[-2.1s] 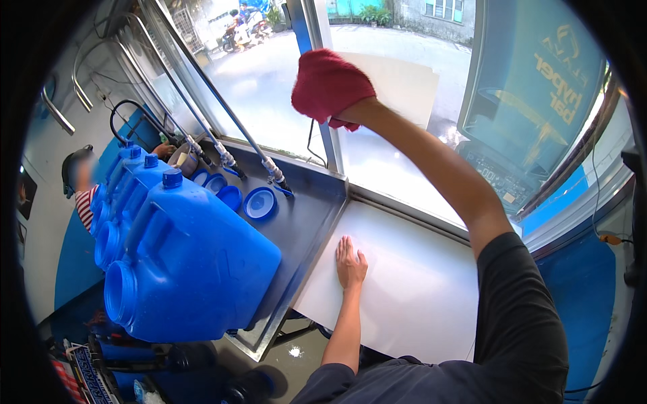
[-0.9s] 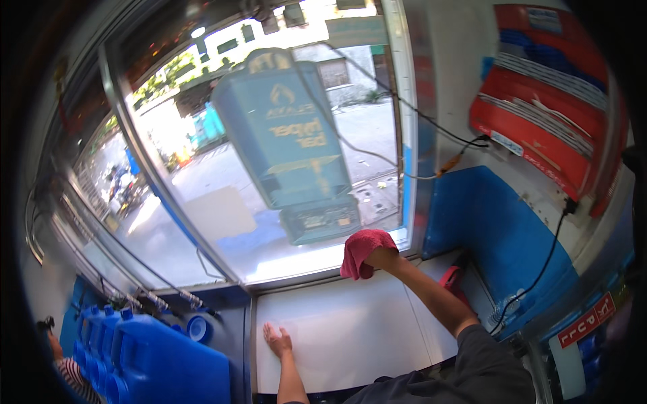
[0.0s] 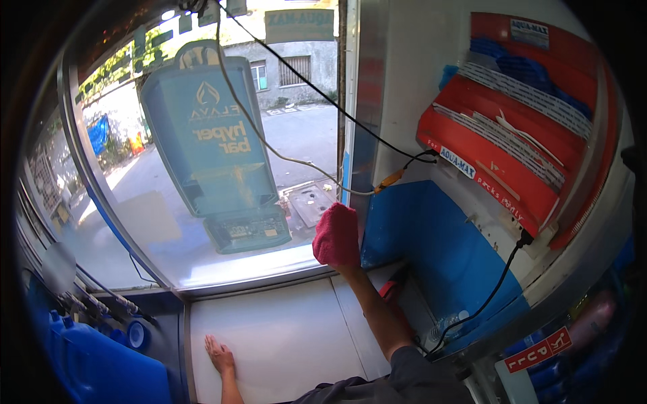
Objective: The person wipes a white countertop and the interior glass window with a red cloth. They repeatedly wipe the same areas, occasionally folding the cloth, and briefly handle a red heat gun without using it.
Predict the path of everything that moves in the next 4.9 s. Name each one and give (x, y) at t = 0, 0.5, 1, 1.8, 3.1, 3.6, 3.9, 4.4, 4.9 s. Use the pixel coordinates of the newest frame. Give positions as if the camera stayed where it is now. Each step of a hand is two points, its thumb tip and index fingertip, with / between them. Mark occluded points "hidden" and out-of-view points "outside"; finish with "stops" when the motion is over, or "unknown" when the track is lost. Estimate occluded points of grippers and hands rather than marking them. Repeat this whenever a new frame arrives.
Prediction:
red cloth: (337, 237) (427, 35) (380, 50) (378, 34) (356, 4) (308, 4) outside (329, 66) (271, 329)
right hand: (344, 222)/(350, 214) (390, 62)/(401, 40) (354, 55)/(364, 32) (357, 45)/(371, 14) (319, 7)/outside (283, 9)/outside outside (324, 111)/(334, 66) (257, 342)/(247, 317)

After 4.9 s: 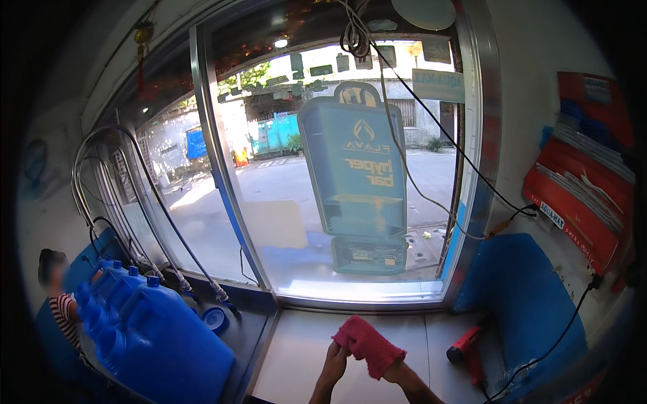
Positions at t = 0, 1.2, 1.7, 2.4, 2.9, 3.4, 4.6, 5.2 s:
red cloth: (368, 344) (297, 130) (227, 120) (304, 82) (239, 189) (337, 367) (281, 342) (275, 334)
left hand: (354, 341)/(357, 334) (289, 139)/(280, 134) (253, 110)/(240, 108) (295, 93)/(287, 79) (257, 173)/(246, 170) (345, 358)/(336, 344) (284, 336)/(278, 336) (284, 328)/(280, 327)
right hand: (353, 352)/(351, 329) (395, 362)/(389, 360) (401, 380)/(396, 376) (400, 374)/(394, 372) (405, 368)/(399, 365) (376, 376)/(372, 372) (362, 371)/(357, 372) (371, 371)/(365, 371)

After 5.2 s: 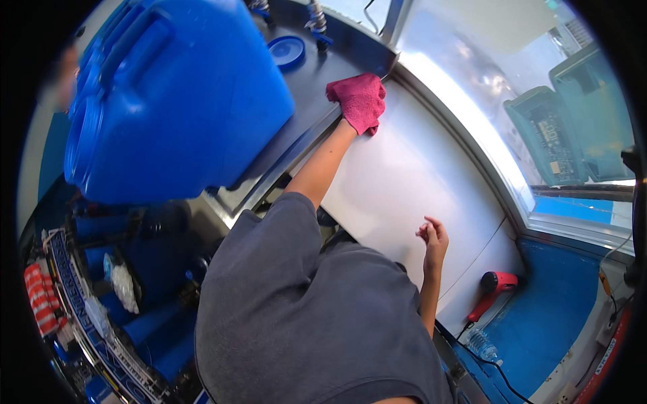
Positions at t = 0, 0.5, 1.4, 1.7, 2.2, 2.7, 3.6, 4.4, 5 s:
red cloth: (359, 101) (293, 175) (249, 230) (245, 229) (293, 167) (347, 95) (356, 76) (372, 74) (378, 61)
left hand: (375, 100)/(370, 96) (311, 160)/(306, 156) (264, 220)/(255, 212) (263, 223)/(255, 211) (309, 170)/(309, 155) (363, 86)/(362, 73) (362, 74)/(364, 61) (391, 70)/(389, 59) (400, 64)/(398, 55)
right hand: (430, 223)/(425, 216) (397, 225)/(390, 220) (397, 237)/(390, 232) (397, 232)/(390, 227) (390, 214)/(386, 205) (398, 178)/(405, 160) (396, 182)/(405, 159) stops

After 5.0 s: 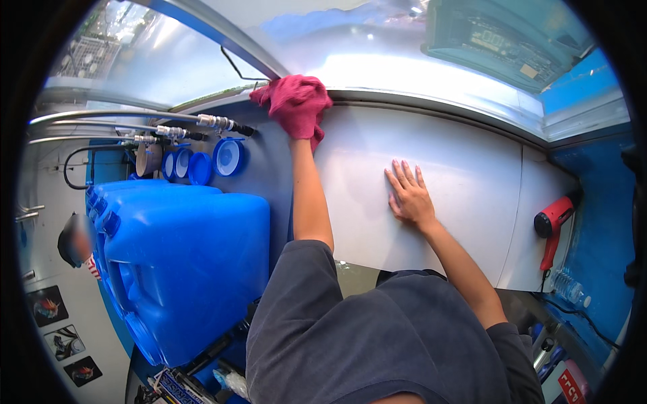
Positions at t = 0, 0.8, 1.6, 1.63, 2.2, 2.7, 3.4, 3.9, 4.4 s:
red cloth: (296, 105) (278, 123) (318, 108) (318, 107) (373, 129) (338, 106) (332, 105) (340, 110) (330, 112)
left hand: (316, 90)/(306, 85) (277, 119)/(273, 113) (331, 106)/(317, 90) (331, 105)/(317, 89) (375, 119)/(367, 108) (328, 80)/(316, 77) (338, 85)/(332, 83) (324, 92)/(324, 89) (337, 91)/(346, 91)
right hand: (394, 194)/(388, 169) (392, 192)/(387, 166) (392, 190)/(387, 165) (392, 190)/(387, 165) (392, 191)/(389, 166) (392, 194)/(388, 169) (365, 131)/(360, 110) (419, 147)/(411, 127) (415, 148)/(408, 127)

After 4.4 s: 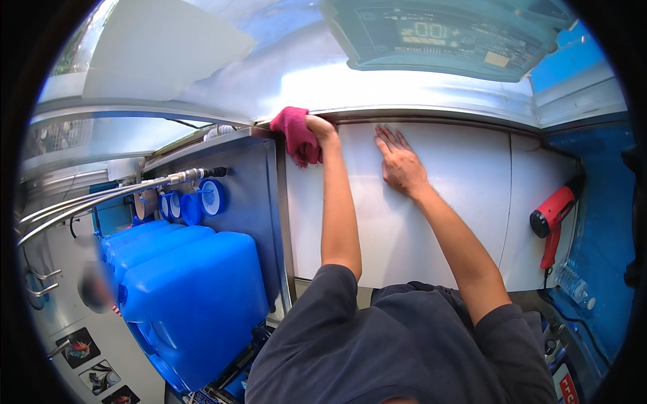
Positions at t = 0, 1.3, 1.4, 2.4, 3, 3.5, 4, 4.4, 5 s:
red cloth: (296, 134) (367, 90) (400, 114) (435, 198) (374, 256) (338, 239) (394, 234) (365, 246) (287, 297)
left hand: (299, 112)/(309, 109) (415, 102)/(409, 87) (440, 126)/(437, 114) (437, 227)/(437, 211) (352, 277)/(347, 266) (339, 221)/(327, 223) (402, 237)/(395, 233) (348, 253)/(321, 251) (297, 303)/(287, 306)
right hand: (389, 157)/(378, 136) (451, 173)/(453, 148) (449, 171)/(452, 146) (440, 178)/(456, 150) (372, 232)/(376, 214) (368, 255)/(351, 243) (410, 263)/(406, 234) (386, 253)/(368, 229) (305, 300)/(284, 294)

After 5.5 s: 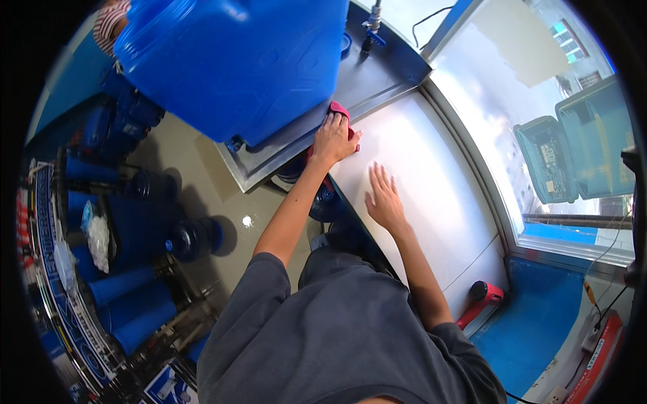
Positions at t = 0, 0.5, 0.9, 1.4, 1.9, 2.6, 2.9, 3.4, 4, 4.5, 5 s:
red cloth: (340, 123) (370, 112) (379, 106) (382, 99) (395, 167) (480, 279) (475, 269) (434, 241) (391, 183) (407, 235) (421, 242)
left hand: (359, 133)/(343, 116) (395, 106)/(380, 86) (405, 97)/(393, 71) (400, 95)/(402, 86) (421, 202)/(432, 196) (482, 223)/(491, 198) (480, 210)/(492, 195) (424, 247)/(438, 227) (374, 177)/(383, 157) (396, 245)/(413, 229) (409, 233)/(424, 211)
right hand: (370, 194)/(375, 169) (424, 201)/(438, 189) (421, 205)/(436, 191) (418, 204)/(435, 188) (418, 202)/(435, 191) (488, 304)/(489, 305) (502, 280)/(500, 279) (421, 258)/(442, 252) (375, 185)/(394, 171) (394, 248)/(417, 240) (412, 233)/(434, 232)

